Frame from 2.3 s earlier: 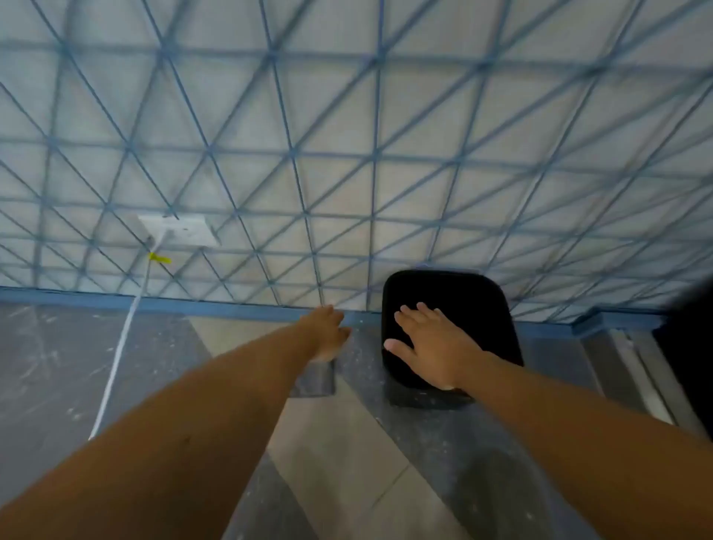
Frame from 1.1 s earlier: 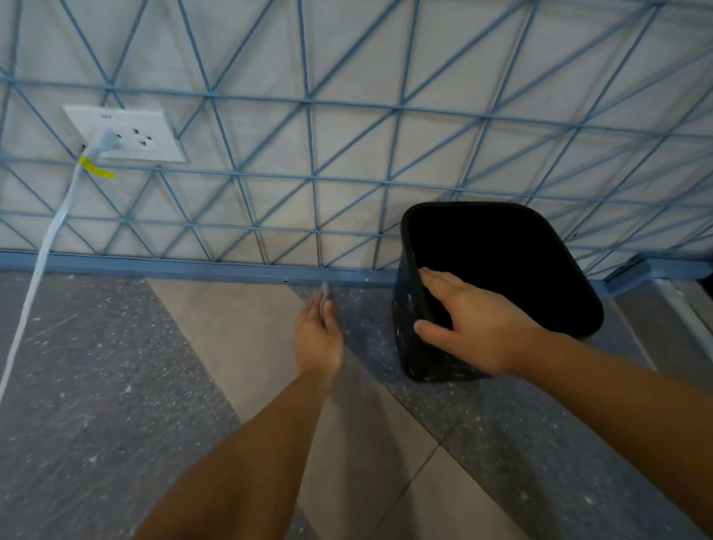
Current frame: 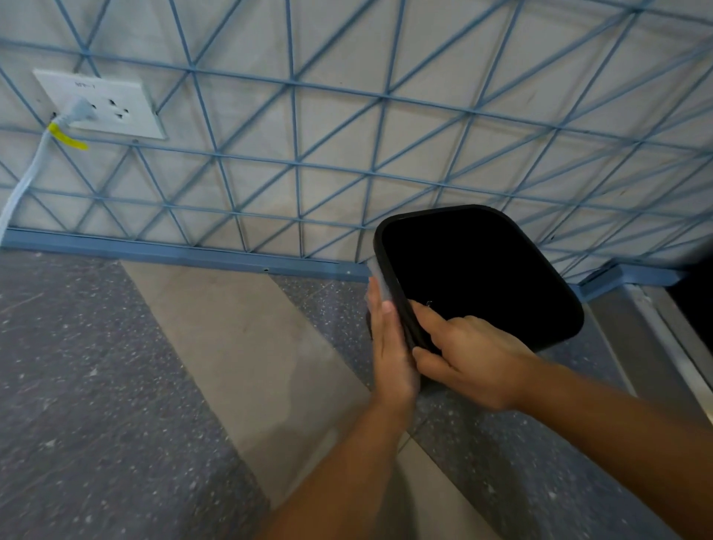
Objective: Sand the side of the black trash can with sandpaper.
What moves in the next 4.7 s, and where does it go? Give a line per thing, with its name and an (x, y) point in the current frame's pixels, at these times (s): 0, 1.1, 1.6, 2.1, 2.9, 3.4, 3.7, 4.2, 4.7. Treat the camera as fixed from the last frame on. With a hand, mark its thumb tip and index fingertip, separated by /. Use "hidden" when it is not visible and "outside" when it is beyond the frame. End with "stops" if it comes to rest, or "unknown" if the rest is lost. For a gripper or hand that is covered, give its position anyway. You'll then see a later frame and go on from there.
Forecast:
gray sandpaper sheet: (381, 289) (382, 283) (380, 283) (384, 281) (381, 280) (373, 272) (378, 281) (373, 273) (373, 264)
left hand: (392, 293)/(377, 274) (389, 282)/(379, 270) (388, 280)/(383, 270) (386, 278)/(385, 263) (381, 278)/(384, 273) (374, 267)/(379, 261) (380, 278)/(382, 268) (366, 274)/(384, 266) (372, 261)/(372, 254)
right hand: (406, 346)/(398, 287) (404, 333)/(398, 282) (402, 327)/(395, 285) (401, 324)/(427, 330) (397, 313)/(430, 328) (404, 322)/(430, 334) (404, 323)/(429, 332) (401, 323)/(427, 331) (399, 322)/(425, 329)

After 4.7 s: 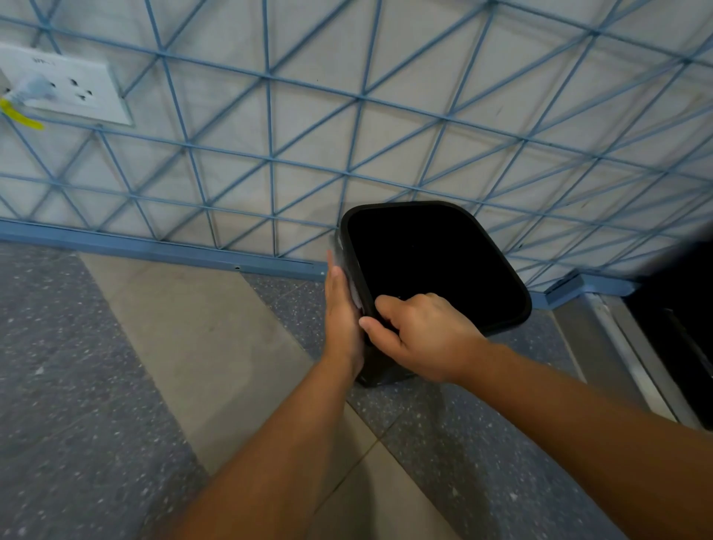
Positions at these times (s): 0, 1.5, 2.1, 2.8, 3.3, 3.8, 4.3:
left hand: (343, 260)/(346, 254) (354, 264)/(359, 263) (349, 271)/(350, 259) (349, 267)/(352, 263) (350, 265)/(358, 264) (343, 267)/(352, 262) (356, 279)/(359, 270)

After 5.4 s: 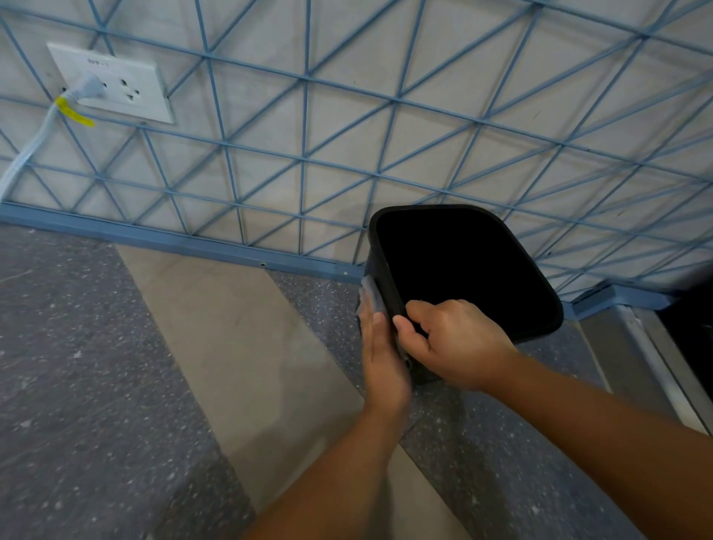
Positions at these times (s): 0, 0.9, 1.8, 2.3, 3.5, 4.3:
gray sandpaper sheet: (375, 302) (381, 344) (383, 342) (377, 339) (375, 325) (371, 304)
left hand: (389, 307)/(381, 301) (370, 341)/(374, 336) (378, 334)/(373, 328) (368, 333)/(370, 324) (373, 325)/(373, 319) (361, 300)/(368, 295)
right hand: (398, 321)/(422, 336) (397, 316)/(428, 336) (398, 318)/(427, 339) (397, 319)/(429, 340) (389, 321)/(428, 338) (401, 338)/(425, 346)

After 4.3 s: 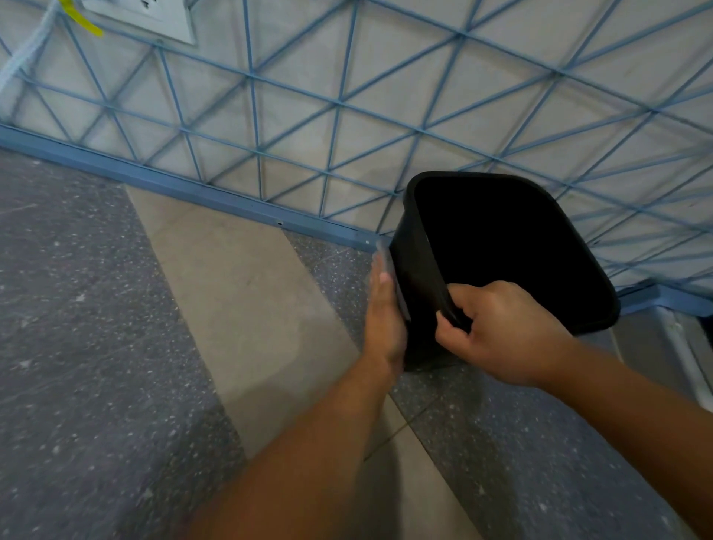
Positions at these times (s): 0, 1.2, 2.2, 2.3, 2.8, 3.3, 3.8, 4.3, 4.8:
gray sandpaper sheet: (393, 278) (377, 258) (389, 271) (380, 279) (390, 265) (392, 273) (382, 280) (393, 284) (384, 262)
left hand: (384, 273)/(389, 269) (390, 260)/(387, 272) (387, 269)/(379, 244) (381, 276)/(380, 257) (393, 266)/(382, 243) (392, 263)/(388, 256) (384, 273)/(376, 258) (393, 279)/(382, 256) (388, 267)/(387, 249)

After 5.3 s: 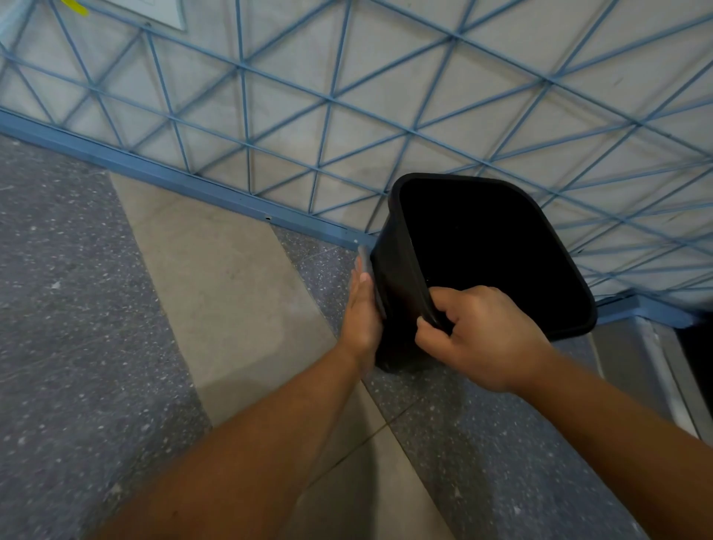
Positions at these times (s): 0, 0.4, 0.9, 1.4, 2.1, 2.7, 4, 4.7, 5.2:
gray sandpaper sheet: (372, 278) (378, 264) (374, 287) (377, 264) (390, 242) (367, 298) (375, 270) (363, 284) (376, 314)
left hand: (370, 266)/(367, 251) (380, 266)/(373, 240) (377, 282)/(366, 255) (378, 259)/(372, 245) (385, 219)/(388, 213) (365, 298)/(368, 290) (344, 239)/(355, 250) (355, 284)/(353, 279) (369, 306)/(361, 302)
right hand: (416, 323)/(439, 334) (417, 322)/(440, 334) (416, 321)/(436, 332) (414, 321)/(437, 335) (418, 322)/(439, 333) (417, 320)/(446, 334) (418, 321)/(444, 334) (419, 322)/(454, 336) (418, 322)/(451, 335)

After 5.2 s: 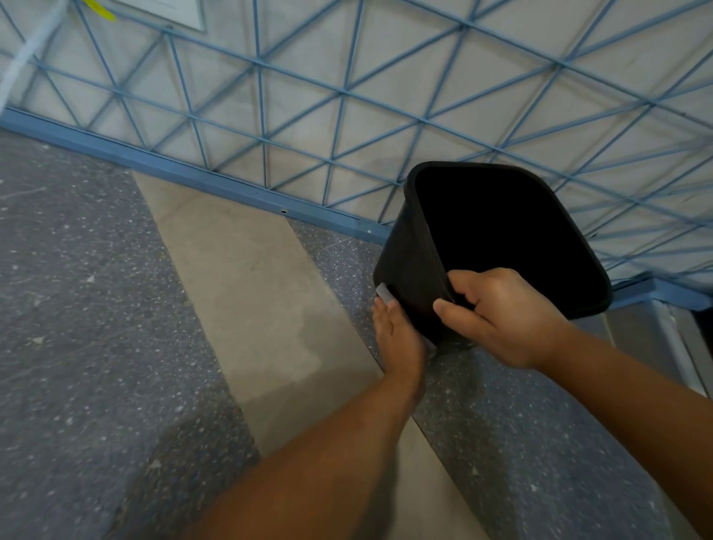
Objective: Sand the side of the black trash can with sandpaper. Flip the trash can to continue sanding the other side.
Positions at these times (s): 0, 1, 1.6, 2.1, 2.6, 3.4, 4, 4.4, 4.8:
black trash can: (488, 249) (493, 255) (495, 256) (501, 264) (484, 278) (505, 265) stops
gray sandpaper sheet: (392, 301) (411, 315) (417, 321) (364, 336) (345, 283) (405, 258) (396, 237) (408, 255) (393, 262)
left hand: (385, 292)/(377, 290) (399, 310)/(381, 300) (416, 326)/(391, 302) (356, 334)/(354, 319) (338, 291)/(336, 275) (393, 238)/(406, 223) (392, 241)/(391, 225) (418, 265)/(397, 236) (395, 268)/(379, 248)
right hand: (435, 302)/(467, 314) (434, 300)/(470, 311) (434, 297)/(470, 310) (421, 264)/(449, 286) (419, 189)/(431, 234) (434, 282)/(442, 292) (438, 280)/(445, 291) stops

